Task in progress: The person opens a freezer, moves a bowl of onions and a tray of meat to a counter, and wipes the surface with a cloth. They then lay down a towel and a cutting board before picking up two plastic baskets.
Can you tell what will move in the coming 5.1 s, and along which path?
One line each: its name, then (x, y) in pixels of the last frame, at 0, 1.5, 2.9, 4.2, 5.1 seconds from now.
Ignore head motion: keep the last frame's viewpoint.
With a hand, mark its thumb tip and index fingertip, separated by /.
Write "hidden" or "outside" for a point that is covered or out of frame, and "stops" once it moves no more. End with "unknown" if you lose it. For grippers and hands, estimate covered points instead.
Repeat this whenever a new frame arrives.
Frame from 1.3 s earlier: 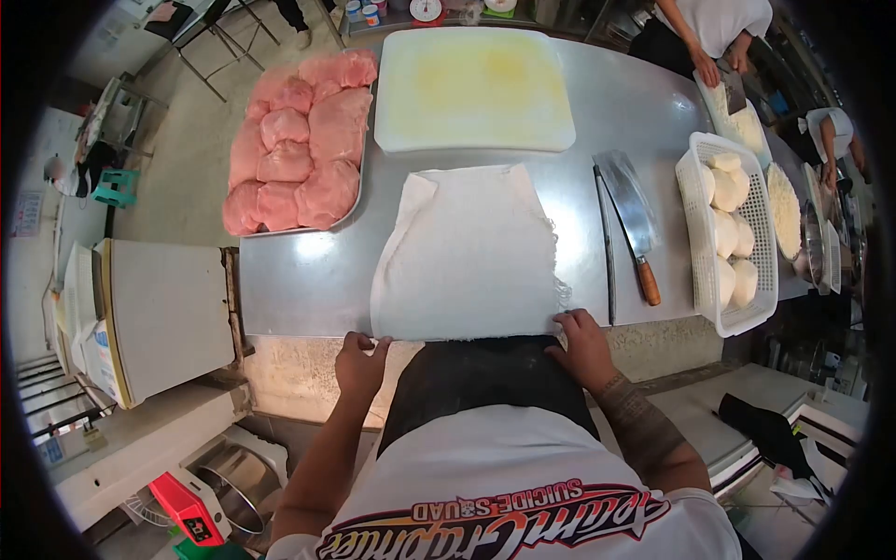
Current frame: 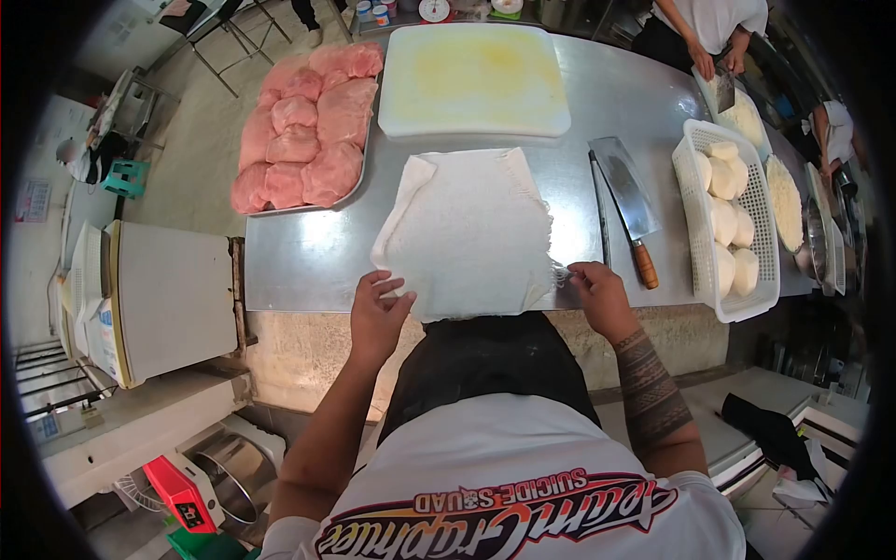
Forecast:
yellow-stained white cutting board: (473, 78) (469, 72) (472, 205) (482, 224) (469, 216)
cleaver with wooden handle: (626, 200) (626, 200) (626, 200) (627, 199) (535, 201)
left hand: (408, 295)/(385, 276) (401, 139)/(384, 134) (363, 276)/(362, 295) (381, 269)/(371, 244) (251, 193)/(240, 186)
right hand: (576, 280)/(574, 270) (550, 101)/(577, 114) (574, 253)/(587, 261) (638, 263)/(650, 239) (548, 276)/(555, 236)

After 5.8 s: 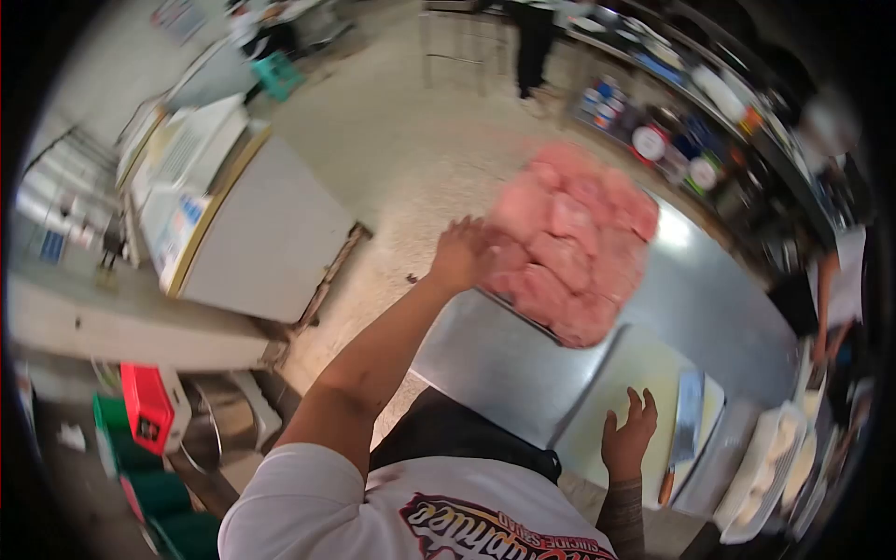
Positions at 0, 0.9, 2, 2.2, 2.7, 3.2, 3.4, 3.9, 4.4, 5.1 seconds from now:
empty white plastic basket: (196, 147) (190, 149) (119, 166) (121, 168) (136, 168) (120, 194) (121, 206) (125, 206) (124, 207) (121, 221)
empty white plastic basket: hidden hidden (211, 168) (206, 174) (211, 167) (184, 159) (189, 159) (194, 160) (191, 159) (180, 159)
left hand: (485, 249)/(476, 224) (167, 193)/(173, 185) (97, 208)/(94, 202) (95, 212)/(91, 207) (100, 218)/(99, 211) (90, 238)/(88, 235) (88, 256)/(85, 249) (88, 254)/(82, 245) (85, 262)/(80, 249) (87, 286)/(81, 273)
right hand: (616, 418)/(637, 393) (273, 194)/(274, 182) (244, 116)/(245, 122) (241, 122)/(245, 127) (240, 124)/(242, 124) (197, 195)/(195, 193) (202, 200)/(202, 197) (207, 198)/(206, 199) (206, 203)/(210, 201) (199, 195)/(202, 188)

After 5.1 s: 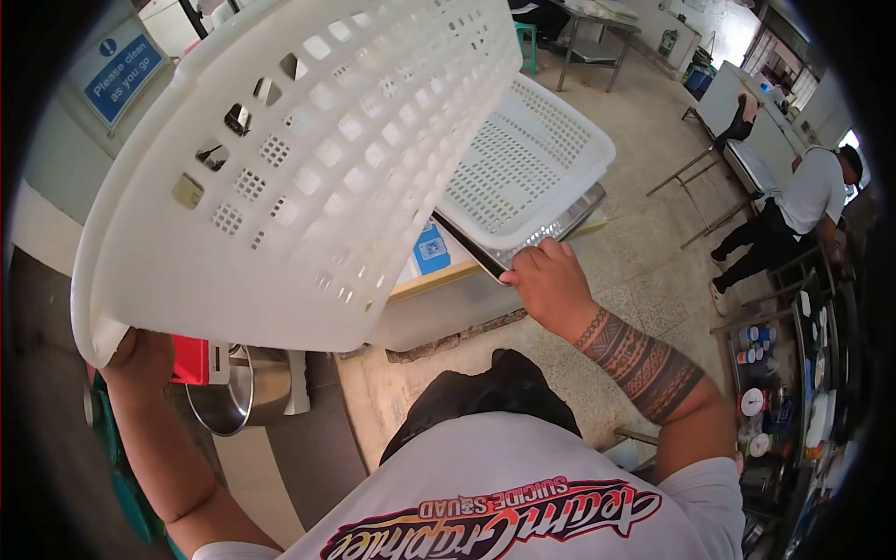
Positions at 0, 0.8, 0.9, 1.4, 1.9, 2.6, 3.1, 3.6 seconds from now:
empty white plastic basket: (308, 182) (270, 167) (271, 174) (294, 202) (294, 263) (161, 115) (452, 77) (540, 167)
empty white plastic basket: (511, 162) (490, 158) (491, 159) (511, 168) (507, 166) (530, 140) (704, 227) (753, 442)
stainless steel tray: (511, 200) (487, 189) (488, 189) (504, 196) (524, 200) (495, 205) (649, 282) (697, 451)
stainless steel tray: (497, 227) (478, 233) stops
left hand: (144, 294)/(134, 262) (153, 287)/(156, 293) (152, 290)/(156, 299) (149, 314)/(150, 318) (177, 371)/(156, 323) (50, 315)/(47, 301) (235, 172)/(254, 145) (515, 230)/(517, 227)
right hand: (510, 278)/(523, 273) (574, 244)/(593, 237) (572, 241)/(589, 240) (567, 235)/(571, 244) (583, 209)/(579, 211) (634, 238)/(623, 222) (739, 329)/(731, 308) (712, 533)/(715, 517)

